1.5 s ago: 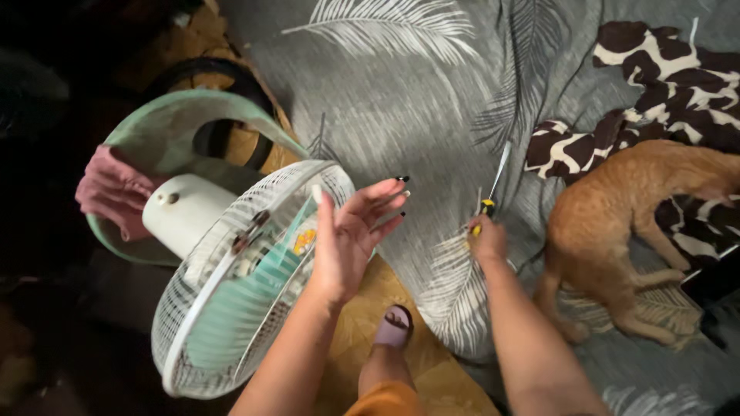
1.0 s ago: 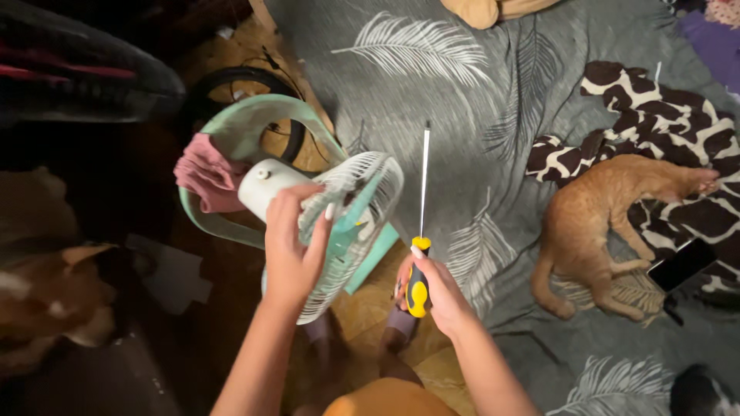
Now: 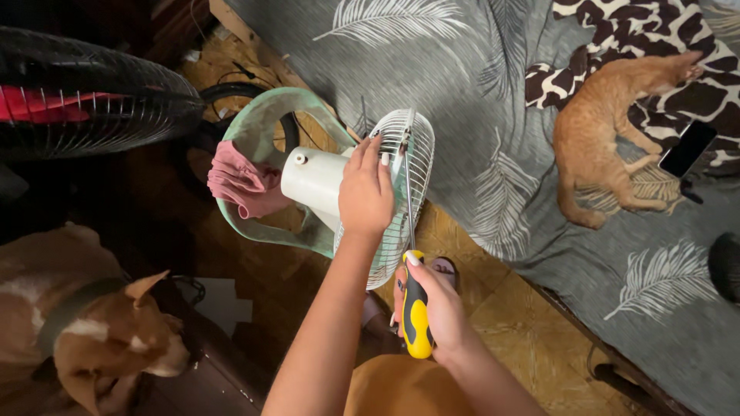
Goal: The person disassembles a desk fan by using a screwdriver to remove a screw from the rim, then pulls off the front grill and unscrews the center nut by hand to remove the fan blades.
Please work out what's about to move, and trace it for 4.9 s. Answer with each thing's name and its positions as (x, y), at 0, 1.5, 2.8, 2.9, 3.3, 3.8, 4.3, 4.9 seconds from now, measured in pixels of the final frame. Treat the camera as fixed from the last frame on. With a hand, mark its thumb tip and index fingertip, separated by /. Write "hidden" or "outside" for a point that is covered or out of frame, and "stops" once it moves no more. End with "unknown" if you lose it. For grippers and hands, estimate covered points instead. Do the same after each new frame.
yellow and black screwdriver: (414, 261) (440, 201) (418, 237) (425, 237) (440, 228) (425, 233) (419, 223) (417, 218)
white desk fan with teal blades: (368, 193) (355, 190) (359, 192) (358, 192) (358, 192) (358, 192) (358, 192) (352, 187)
left hand: (382, 164)/(378, 136) (372, 155)/(356, 133) (377, 167)/(364, 141) (377, 167)/(364, 141) (376, 165)/(363, 140) (376, 164)/(363, 139) (374, 165)/(363, 140) (370, 150)/(347, 130)
right hand: (416, 260)/(403, 284) (447, 218)/(464, 209) (403, 249)/(411, 247) (417, 249)/(442, 250) (453, 223)/(447, 209) (410, 233)/(408, 208) (426, 212)/(391, 196) (403, 204)/(397, 180)

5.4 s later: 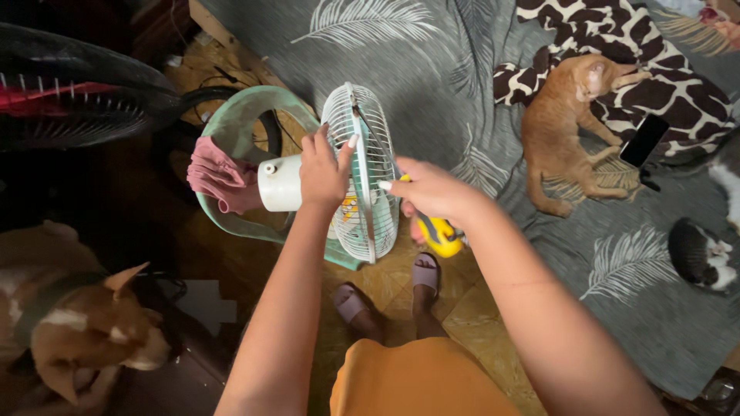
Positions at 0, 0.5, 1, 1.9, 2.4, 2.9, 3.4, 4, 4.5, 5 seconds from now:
yellow and black screwdriver: (408, 185) (393, 181) (403, 204) (440, 243) (410, 158) (423, 169) (398, 175) (394, 161) (383, 174) (398, 180)
white desk fan with teal blades: (338, 179) (334, 170) (334, 176) (329, 175) (333, 174) (330, 172) stops
left hand: (352, 142)/(326, 124) (351, 144)/(324, 121) (321, 171)/(328, 112) (341, 159)/(350, 84) (341, 159)/(344, 79) (341, 159)/(343, 81) (344, 162)/(347, 83) (341, 155)/(340, 75) stops
right hand: (385, 186)/(387, 172) (384, 174)/(367, 165) (391, 183)/(369, 193) (395, 182)/(403, 166) (400, 167)/(421, 124) (415, 172)/(434, 173) (394, 171)/(392, 166) (390, 177)/(412, 162) (372, 179)/(382, 198) (402, 194)/(417, 176)

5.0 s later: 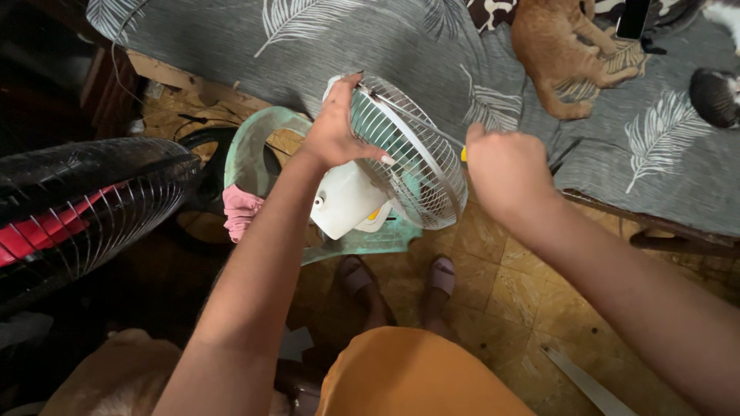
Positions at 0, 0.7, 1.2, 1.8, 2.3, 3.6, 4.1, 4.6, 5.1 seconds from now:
yellow and black screwdriver: (465, 154) (461, 184) (461, 161) (433, 131) (408, 117) (449, 151) (441, 149) (417, 157) (411, 170)
white desk fan with teal blades: (380, 174) (381, 179) (375, 176) (375, 175) (365, 171) stops
left hand: (383, 157)/(358, 73) (392, 163)/(373, 83) (384, 158)/(367, 77) (387, 155)/(361, 70) (434, 132)/(441, 145) (415, 116)/(428, 127) (418, 112)/(433, 127) (398, 112)/(406, 128) (393, 116)/(407, 120)
right hand: (476, 166)/(484, 142) (462, 195)/(453, 189) (439, 176)/(440, 173) (447, 162)/(457, 108) (439, 169)/(428, 112) (485, 183)/(480, 139) (449, 209)/(461, 151) (432, 174)/(444, 146) (411, 190)/(417, 128)

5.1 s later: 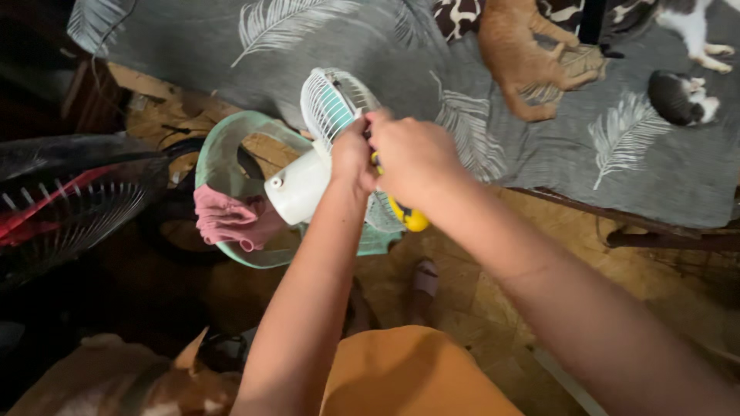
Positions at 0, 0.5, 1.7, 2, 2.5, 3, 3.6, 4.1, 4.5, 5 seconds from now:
yellow and black screwdriver: (378, 164) (372, 156) (382, 157) (375, 161) (386, 163) (395, 168) (387, 155) (407, 142) (400, 155) (404, 144)
left hand: (362, 115)/(375, 119) (354, 113)/(362, 111) (359, 107)/(373, 106) (353, 110)/(361, 104) (354, 108)/(369, 104) (367, 128)/(383, 126) (361, 116)/(376, 116) (374, 109)/(396, 106) (368, 119)/(383, 112) (376, 114)/(393, 107)
right hand: (374, 180)/(377, 121) (399, 149)/(384, 167) (384, 173)/(407, 130) (373, 152)/(397, 127) (386, 186)/(399, 146) (411, 149)/(428, 130) (432, 159)/(393, 176) (420, 188)/(434, 134) (419, 167)/(426, 139) (411, 183)/(417, 128)

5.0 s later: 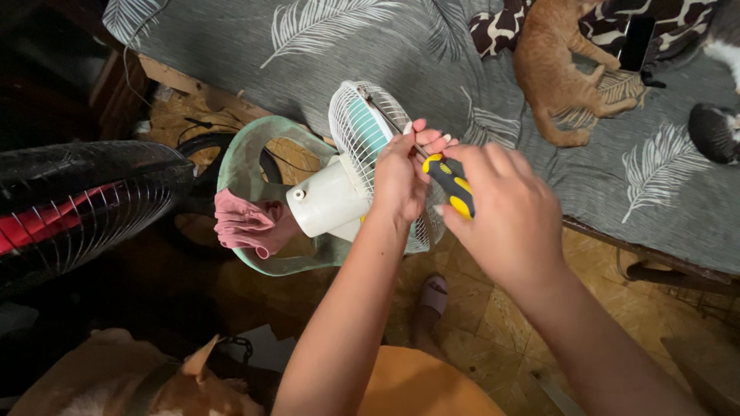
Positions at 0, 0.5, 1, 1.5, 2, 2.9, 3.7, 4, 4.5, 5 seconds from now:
yellow and black screwdriver: (436, 165) (438, 172) (441, 168) (444, 171) (447, 165) (428, 177) (426, 178) (442, 184) (436, 168) (444, 161)
left hand: (407, 130)/(425, 124) (407, 132)/(429, 122) (409, 133)/(432, 118) (415, 134)/(436, 122) (422, 135)/(435, 122) (413, 143)/(425, 118) (404, 138)/(411, 115) (424, 146)/(431, 135) (418, 139)/(436, 120) (430, 140)/(445, 144)
right hand: (443, 210)/(456, 157) (452, 192)/(465, 136) (475, 135)/(468, 124) (449, 189)/(467, 158) (462, 174)/(467, 146) (453, 188)/(424, 214) (447, 199)/(431, 173) (448, 224)/(445, 162) (466, 174)/(449, 181) (449, 192)/(475, 151)

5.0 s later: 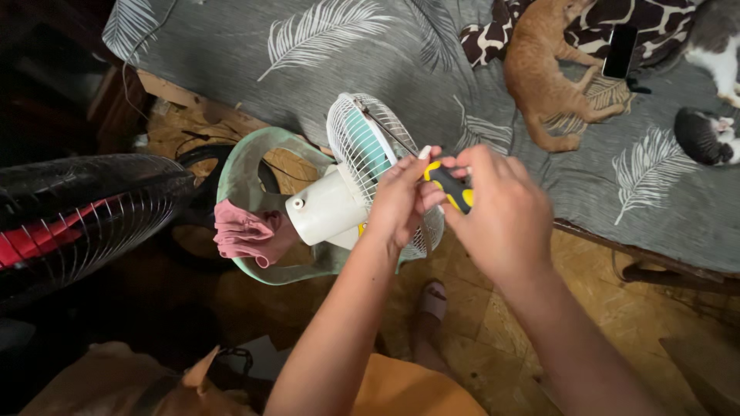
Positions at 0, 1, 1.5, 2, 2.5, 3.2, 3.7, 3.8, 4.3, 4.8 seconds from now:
left hand: (421, 152)/(437, 156) (422, 161)/(427, 150) (419, 172)/(426, 153) (422, 153)/(430, 156) (425, 151)/(433, 154) (417, 149)/(428, 148) (417, 153)/(429, 147) (414, 154)/(429, 143) (419, 146)/(428, 150) (418, 146)/(431, 142)
right hand: (440, 203)/(463, 162) (488, 168)/(504, 142) (455, 211)/(447, 192) (441, 197)/(462, 173) (470, 197)/(499, 151) (459, 224)/(467, 157) (476, 192)/(464, 163) (464, 200)/(466, 157) (455, 207)/(481, 159) (461, 202)/(472, 154)

